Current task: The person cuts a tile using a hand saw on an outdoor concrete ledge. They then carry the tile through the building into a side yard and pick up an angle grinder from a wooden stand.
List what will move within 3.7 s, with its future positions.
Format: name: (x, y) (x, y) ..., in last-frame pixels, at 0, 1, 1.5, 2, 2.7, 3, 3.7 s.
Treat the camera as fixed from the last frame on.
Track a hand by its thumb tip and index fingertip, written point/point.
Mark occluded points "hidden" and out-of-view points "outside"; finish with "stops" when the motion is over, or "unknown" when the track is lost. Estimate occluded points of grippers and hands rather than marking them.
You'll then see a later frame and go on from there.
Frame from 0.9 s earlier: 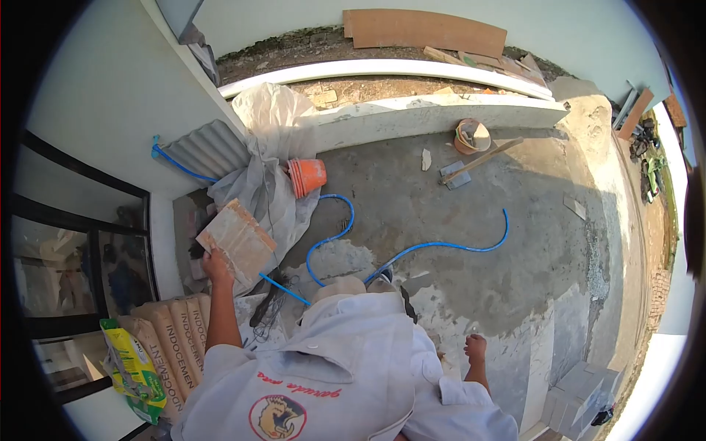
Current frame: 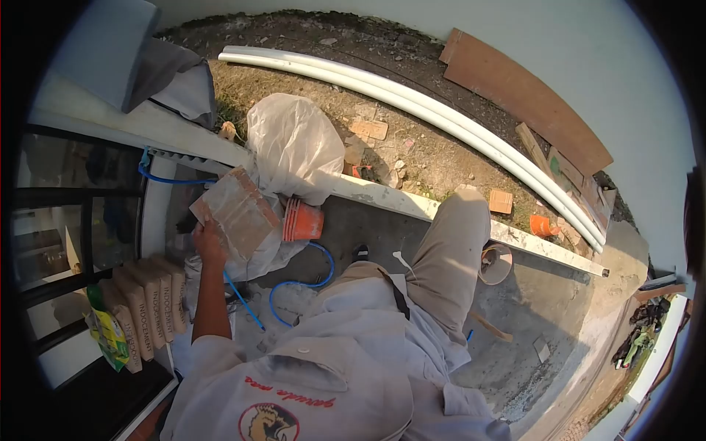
brown ceramic tile: (236, 214) (309, 90) (258, 48) (191, 38) (171, 65) (136, 73) (154, 41)
left hand: (206, 216)/(212, 211) (284, 97)/(286, 100) (239, 57)/(242, 59) (176, 48)/(179, 47) (162, 74)/(162, 75) (129, 81)/(130, 80) (151, 36)/(157, 36)
right hand: (430, 361)/(428, 363) outside (411, 2)/(413, 4) outside outside unknown

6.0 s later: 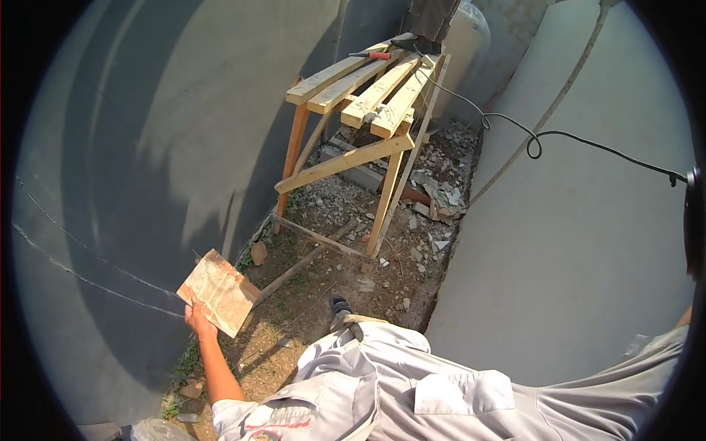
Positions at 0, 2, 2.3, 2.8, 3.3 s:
brown ceramic tile: (218, 292) outside outside outside outside
left hand: (194, 297)/(197, 296) outside outside outside outside

